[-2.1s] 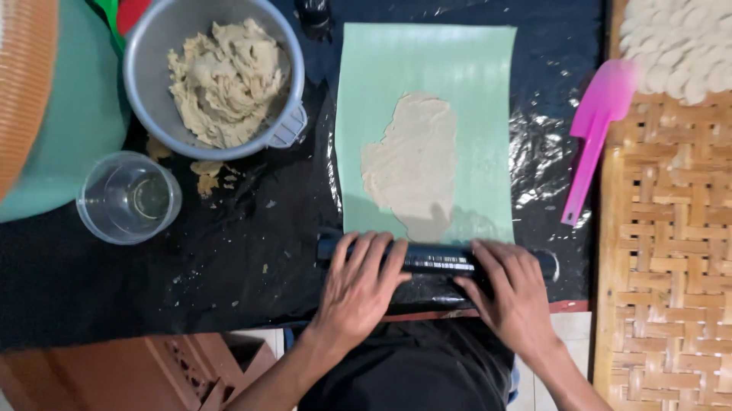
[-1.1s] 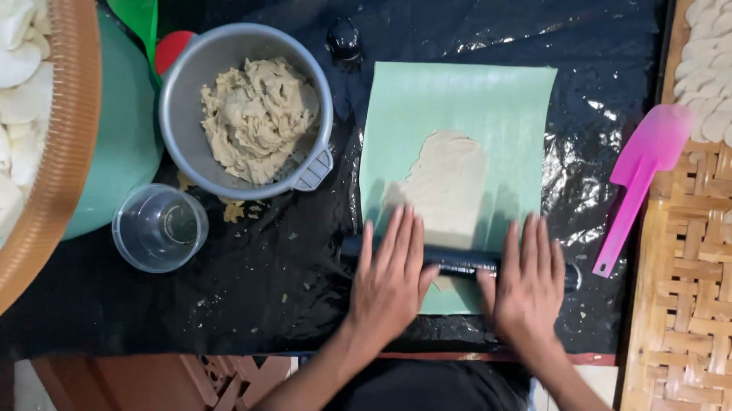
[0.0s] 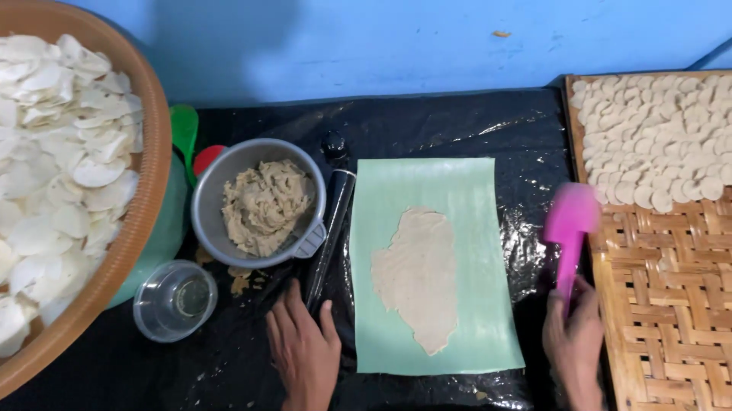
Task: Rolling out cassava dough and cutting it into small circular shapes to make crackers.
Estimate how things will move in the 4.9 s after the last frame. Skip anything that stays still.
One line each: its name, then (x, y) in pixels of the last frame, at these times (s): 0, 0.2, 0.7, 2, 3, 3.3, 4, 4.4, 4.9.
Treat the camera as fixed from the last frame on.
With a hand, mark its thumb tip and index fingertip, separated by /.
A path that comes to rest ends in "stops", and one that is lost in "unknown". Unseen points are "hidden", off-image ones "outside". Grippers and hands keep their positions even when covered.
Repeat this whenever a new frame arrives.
pink spatula: (568, 251) (470, 249) (268, 251) (250, 242) (248, 244) (249, 243) (260, 243) (267, 244) (364, 280)
light green plastic mat: (430, 265) (430, 265) (430, 265) (430, 265) (430, 265) (430, 265) (430, 265) (430, 265) (418, 220)
flattened dough sheet: (419, 275) (419, 275) (419, 275) (419, 275) (419, 275) (419, 275) (419, 275) (419, 275) (410, 231)
grey bowl of dough: (258, 203) (258, 203) (258, 203) (249, 204) (254, 203) (254, 206) (252, 203) (237, 191) (237, 191)
lump of dough: hidden hidden hidden hidden (300, 197) (301, 195) (316, 195) (301, 190) (378, 214)
left hand: (325, 304)/(292, 281) (386, 303)/(370, 274) (279, 267)/(281, 259) (266, 224)/(268, 231) (278, 219)/(275, 222) (277, 214)/(272, 219) (274, 214)/(278, 226) (273, 226)/(276, 229) (365, 278)/(361, 260)
right hand: (555, 292)/(575, 281) (489, 306)/(494, 294) (328, 307)/(314, 255) (305, 219)/(306, 193) (307, 218)/(311, 182) (306, 222)/(307, 185) (309, 230)/(308, 193) (376, 348)/(376, 315) (445, 344)/(424, 320)

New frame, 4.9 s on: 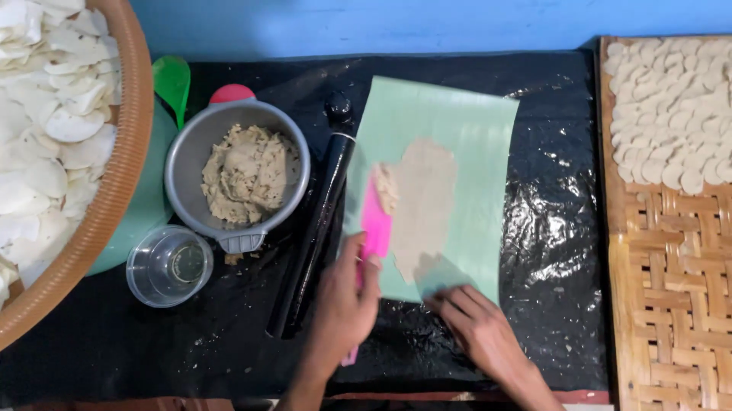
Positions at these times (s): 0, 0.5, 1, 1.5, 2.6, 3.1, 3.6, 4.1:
pink spatula: (368, 258) (444, 283) (438, 283) (430, 272) (433, 283) (430, 290) (440, 298) (268, 178)
light green plastic mat: (430, 196) (436, 166) (432, 165) (434, 168) (434, 168) (434, 168) (434, 168) (434, 178)
flattened dough sheet: (420, 208) (422, 181) (418, 180) (421, 182) (421, 182) (421, 182) (421, 182) (416, 191)
lump of dough: (387, 188) (497, 218) (492, 216) (486, 209) (479, 213) (471, 224) (466, 223) (447, 245)
left hand: (371, 255)/(367, 236) (448, 310)/(438, 258) (436, 307)/(430, 267) (433, 287)/(430, 242) (444, 282)/(441, 244) (447, 295)/(444, 255) (449, 297)/(442, 257) (282, 186)/(254, 153)
right hand: (451, 324)/(430, 299) (482, 271)/(484, 254) (473, 248)/(478, 238) (468, 248)/(471, 232) (480, 292)/(466, 237) (474, 277)/(483, 248) (477, 252)/(482, 243) (446, 274)/(467, 243)

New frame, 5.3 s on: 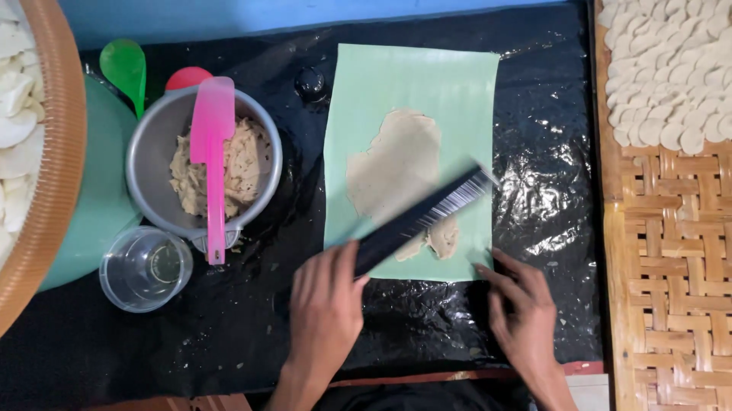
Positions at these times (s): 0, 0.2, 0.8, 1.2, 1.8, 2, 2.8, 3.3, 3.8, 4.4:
black rolling pin: (392, 236) (425, 245) (428, 230) (429, 194) (420, 234) (420, 248) (419, 252) (428, 241) (425, 251) (432, 252)
left hand: (361, 275)/(343, 239) (377, 264)/(398, 228) (424, 219)/(401, 175) (424, 133)/(400, 102) (414, 251)/(421, 215) (411, 265)/(422, 225) (408, 271)/(408, 235) (432, 225)/(411, 179) (422, 247)/(404, 199) (410, 266)/(412, 233)
right hand: (494, 294)/(479, 264) (523, 259)/(513, 237) (474, 204)/(488, 169) (492, 121)/(515, 94) (490, 223)/(498, 214) (474, 245)/(484, 216) (471, 281)/(478, 239) (472, 224)/(485, 187) (470, 250)/(495, 209) (478, 278)/(492, 238)

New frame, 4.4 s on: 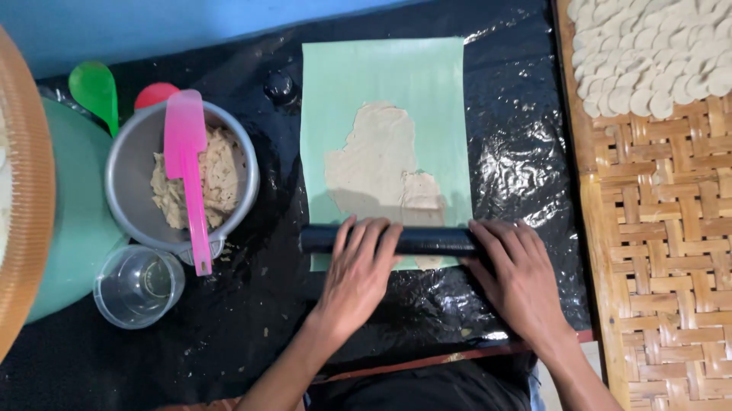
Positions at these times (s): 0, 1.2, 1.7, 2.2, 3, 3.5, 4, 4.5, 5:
black rolling pin: (419, 241) (415, 187) (416, 223) (408, 215) (411, 178) (408, 210) (406, 218) (410, 208) (414, 217)
left hand: (398, 257)/(397, 224) (410, 145)/(396, 122) (410, 241)/(405, 200) (401, 234)/(395, 200) (416, 129)/(389, 87) (403, 231)/(397, 196) (414, 216)/(389, 171) (423, 191)/(396, 138) (404, 230)/(388, 190)
right hand: (466, 262)/(476, 221) (450, 122)/(468, 89) (451, 174)/(455, 150) (461, 210)/(467, 177) (475, 106)/(488, 83) (460, 196)/(467, 190) (448, 205)/(460, 170) (451, 180)/(467, 143) (441, 228)/(460, 190)

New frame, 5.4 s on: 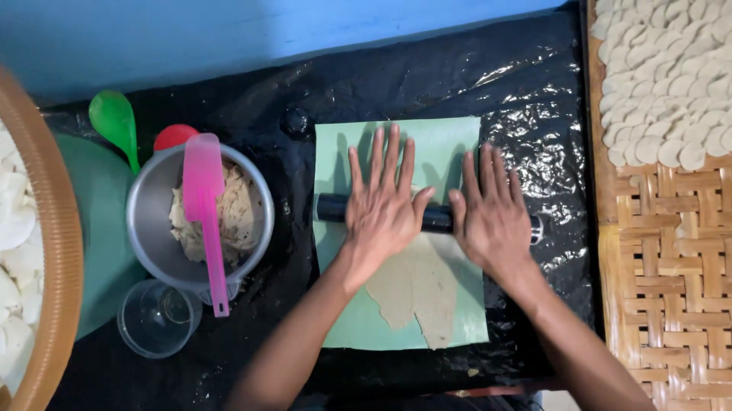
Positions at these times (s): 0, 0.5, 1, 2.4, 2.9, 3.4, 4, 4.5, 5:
black rolling pin: (428, 217) (430, 164) (434, 166) (425, 144) (427, 170) (420, 200) (418, 249) (418, 235) (413, 258)
light green plastic mat: (399, 231) (399, 231) (399, 231) (399, 231) (403, 225) (408, 164) stops
flattened dough sheet: (412, 253) (412, 253) (412, 253) (412, 253) (413, 246) (412, 179) stops
left hand: (431, 188)/(408, 137) (441, 79)/(411, 37) (431, 186)/(421, 148) (432, 89)/(411, 53) (428, 192)/(425, 158) (423, 218)/(412, 185) (419, 269)/(399, 221) (422, 245)/(397, 199) (411, 253)/(391, 220)
right hand: (455, 191)/(474, 150) (480, 80)/(492, 59) (517, 52)/(512, 58) (492, 49)/(496, 53) (456, 117)/(466, 106) (454, 145)/(473, 110) (459, 249)/(490, 210) (461, 200)/(492, 161) (461, 259)/(487, 221)

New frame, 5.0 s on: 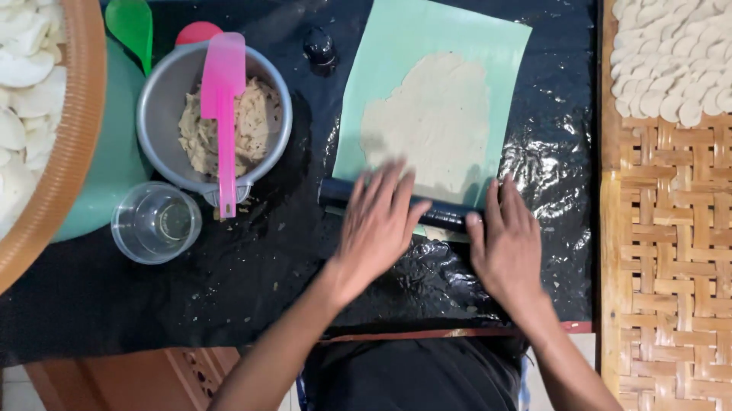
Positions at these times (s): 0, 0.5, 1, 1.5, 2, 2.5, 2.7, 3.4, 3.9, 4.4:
black rolling pin: (426, 212) (432, 216) (431, 241) (433, 269) (427, 273) (425, 273) (427, 274) (424, 272) (418, 233) (428, 220)
small dough scrap: hidden hidden hidden (444, 256) (439, 267) (442, 237) (422, 226) (418, 216) hidden hidden
left hand: (425, 205)/(407, 174) (426, 209)/(409, 165) (406, 267)/(409, 226) (407, 281)/(404, 250) (408, 289)/(402, 269) (408, 287)/(403, 268) (410, 287)/(403, 267) (409, 287)/(406, 257) (409, 251)/(410, 217) (432, 221)/(412, 171)
right hand: (472, 216)/(500, 182) (483, 214)/(513, 177) (480, 280)/(504, 245) (491, 261)/(492, 248) (455, 269)/(452, 246) (449, 245)/(452, 218) (433, 225)/(433, 202) (445, 243)/(425, 209) (466, 230)/(472, 210) (465, 209)/(476, 172)

